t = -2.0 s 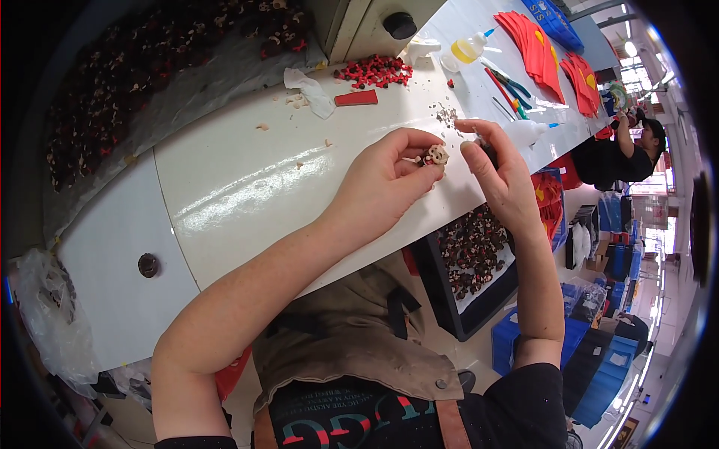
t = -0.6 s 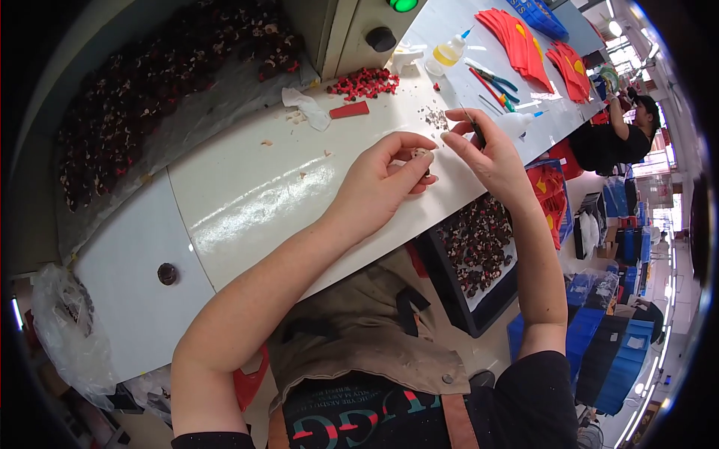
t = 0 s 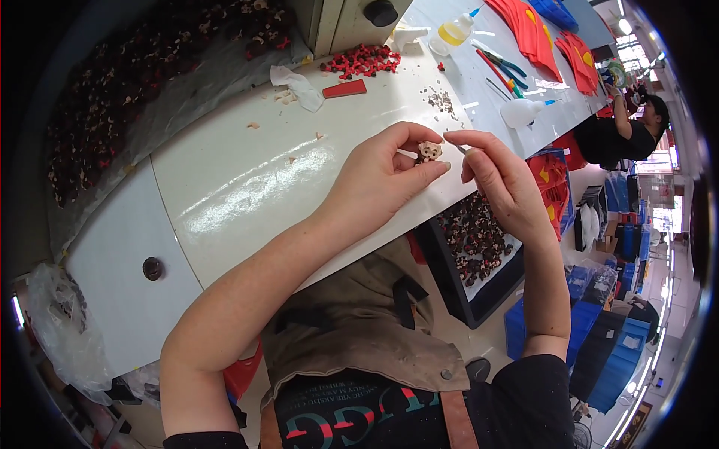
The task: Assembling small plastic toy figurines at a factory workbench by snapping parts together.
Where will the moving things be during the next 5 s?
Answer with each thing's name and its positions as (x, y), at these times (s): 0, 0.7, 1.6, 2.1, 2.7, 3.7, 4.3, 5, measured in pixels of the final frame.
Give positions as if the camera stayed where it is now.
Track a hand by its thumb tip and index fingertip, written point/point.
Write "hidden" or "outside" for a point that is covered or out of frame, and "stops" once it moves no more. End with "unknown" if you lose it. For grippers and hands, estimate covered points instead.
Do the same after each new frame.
small monkey figurine body with cream face: (428, 153) (423, 158) (416, 158) (424, 160) (420, 164) (416, 154) (418, 164) (425, 166)
black-handled craft knife: (463, 150) (451, 143) (449, 151) (451, 164) (477, 131) (455, 138) (437, 160) (441, 168)
left hand: (443, 167)/(434, 144) (435, 180)/(425, 147) (425, 176)/(412, 155) (433, 175)/(424, 157) (425, 177)/(413, 160) (423, 167)/(423, 147) (425, 185)/(421, 154) (436, 187)/(430, 161)
right hand: (472, 153)/(451, 137) (457, 146)/(453, 159) (459, 147)/(452, 150) (459, 160)/(458, 169) (453, 136)/(458, 133) (436, 146)/(436, 136) (435, 167)/(432, 173) (437, 177)/(440, 183)

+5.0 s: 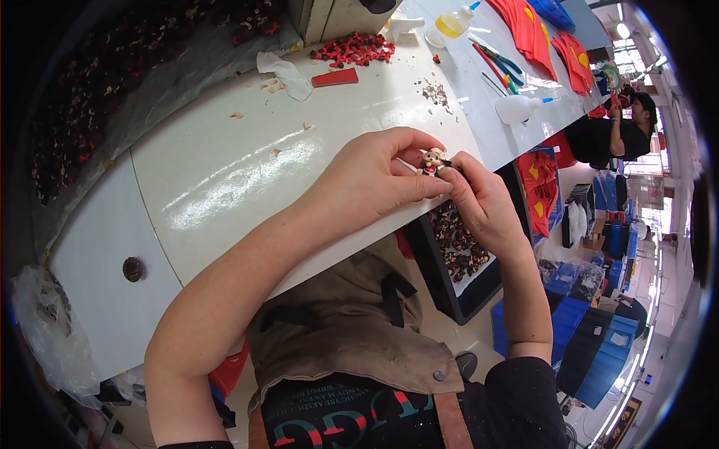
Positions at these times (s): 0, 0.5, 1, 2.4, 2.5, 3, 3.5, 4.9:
black-handled craft knife: (448, 164) (439, 163) hidden (435, 169) (435, 169) (437, 173) (437, 173) (469, 181)
left hand: (446, 186)/(437, 155) (439, 185)/(429, 157) (434, 188)/(424, 153) (420, 189)/(420, 156) (420, 189)/(421, 156) (421, 188)/(420, 159) (419, 188)/(420, 157) (414, 179)/(419, 150)
right hand: (445, 174)/(446, 180) (435, 172)/(435, 185) (469, 158)/(447, 159) (444, 178)/(432, 157) (445, 178)/(432, 157) (449, 180)/(432, 161) (448, 181)/(432, 161) (450, 179)/(434, 145)

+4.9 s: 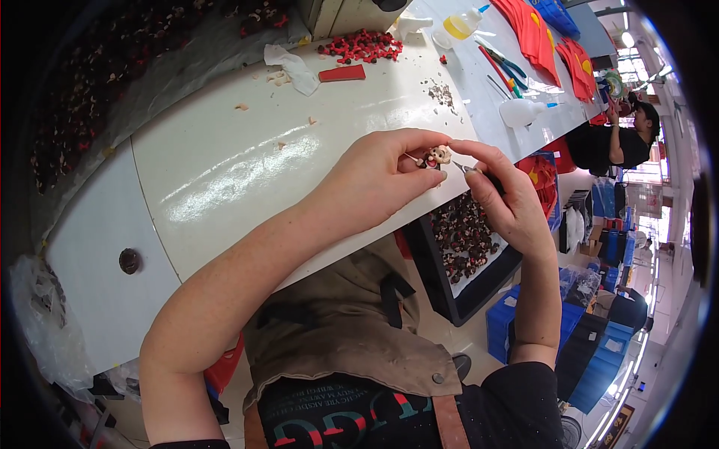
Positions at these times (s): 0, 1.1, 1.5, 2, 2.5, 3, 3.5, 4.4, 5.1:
small monkey figurine body with cream face: (436, 157) (433, 156) (429, 139) (428, 174) (308, 262) (194, 246) stops
dark brown hair piece with red bow: (130, 260) (130, 260) (130, 260) (130, 260) (130, 260) (130, 260) (298, 332) (346, 326) (349, 316)
black-handled craft knife: (490, 180) (485, 180) (530, 116) (664, 151) (494, 109) stops
left hand: (438, 175)/(442, 147) (434, 178)/(434, 139) (509, 156)/(501, 127) unknown
right hand: (472, 177)/(458, 143) (461, 178)/(446, 150) (537, 127)/(518, 96) (662, 159)/(669, 141) unknown

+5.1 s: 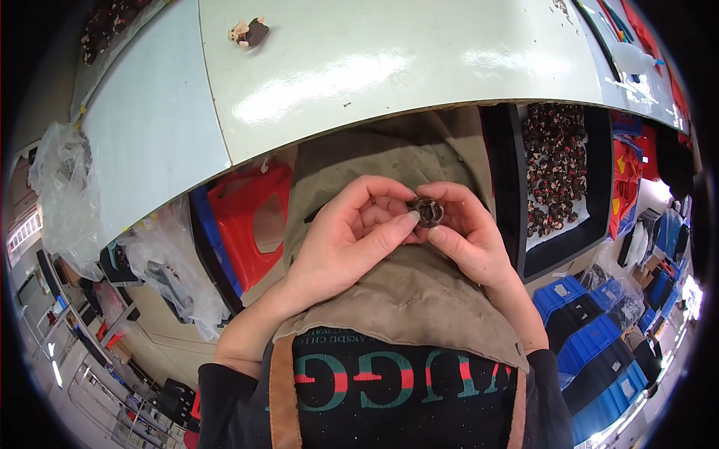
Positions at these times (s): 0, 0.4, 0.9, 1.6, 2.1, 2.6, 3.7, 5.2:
dark brown hair piece with red bow: (427, 212) (446, 230) (435, 221) (429, 221) (421, 218) (418, 220) (415, 216) (437, 215)
left hand: (409, 224)/(412, 199) (464, 294)/(469, 256) (441, 267)/(446, 226) (420, 271)/(418, 230) (409, 263)/(404, 222) (414, 262)/(408, 221) (392, 249)/(394, 205) unknown
right hand: (429, 238)/(422, 189) (485, 294)/(459, 253) (467, 249)/(422, 238) (444, 252)/(411, 232) (430, 241)/(396, 225) (435, 239)/(397, 229) (408, 204)/(380, 203) unknown

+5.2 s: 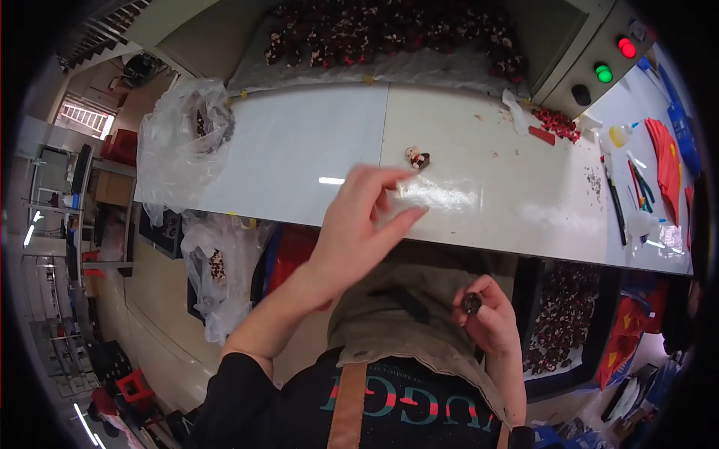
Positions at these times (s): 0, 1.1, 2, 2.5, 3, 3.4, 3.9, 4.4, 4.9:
small monkey figurine body with cream face: (417, 158) (458, 182) (452, 179) (457, 175) (461, 176) (459, 183) (451, 177) (450, 184) (459, 190)
dark brown hair piece with red bow: (472, 302) (450, 117) (448, 121) (429, 122) (418, 128) (409, 134) (415, 123) (446, 118) (441, 112)
left hand: (417, 223)/(413, 196) (429, 131)/(433, 106) (427, 129)/(424, 110) (401, 131)/(403, 111) (388, 137)/(392, 118) (384, 143)/(387, 125) (395, 135)/(397, 122) (432, 133)/(427, 115) (441, 135)/(434, 104)
right hand: (483, 311)/(472, 293) (458, 119)/(450, 105) (446, 135)/(450, 111) (425, 136)/(430, 109) (414, 138)/(418, 114) (402, 148)/(408, 121) (409, 142)/(426, 109) (443, 138)/(451, 105) (447, 129)/(444, 101)

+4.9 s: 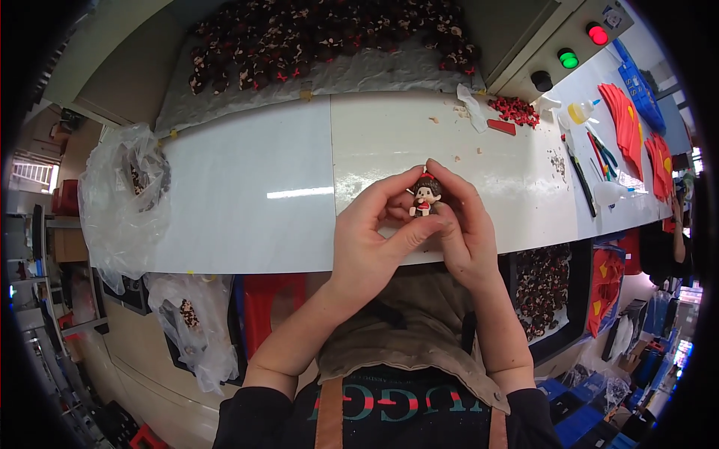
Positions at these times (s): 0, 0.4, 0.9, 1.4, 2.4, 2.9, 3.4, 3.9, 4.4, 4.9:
small monkey figurine body with cream face: (422, 202) (419, 205) (378, 213) (352, 220) (479, 195) (500, 200) (465, 208) (397, 227) (363, 242) (359, 243)
dark brown hair piece with red bow: (427, 185) (421, 189) (377, 196) (348, 206) (488, 188) (508, 195) (470, 195) (390, 212) (355, 227) (351, 229)
left hand: (432, 224)/(415, 172) (433, 223)/(411, 177) (391, 232)/(370, 188) (364, 238)/(340, 198) (464, 176)/(481, 166) (506, 205)/(500, 178) (492, 226)/(468, 175) (417, 242)/(391, 195) (375, 257)/(351, 215) (369, 261)/(346, 211)
right hand: (436, 208)/(431, 167) (430, 209)/(425, 168) (388, 219)/(394, 191) (358, 224)/(364, 201) (493, 202)/(500, 181) (509, 212)/(517, 197) (478, 215)/(485, 197) (410, 229)/(411, 215) (374, 242)/(374, 227) (368, 244)/(368, 229)

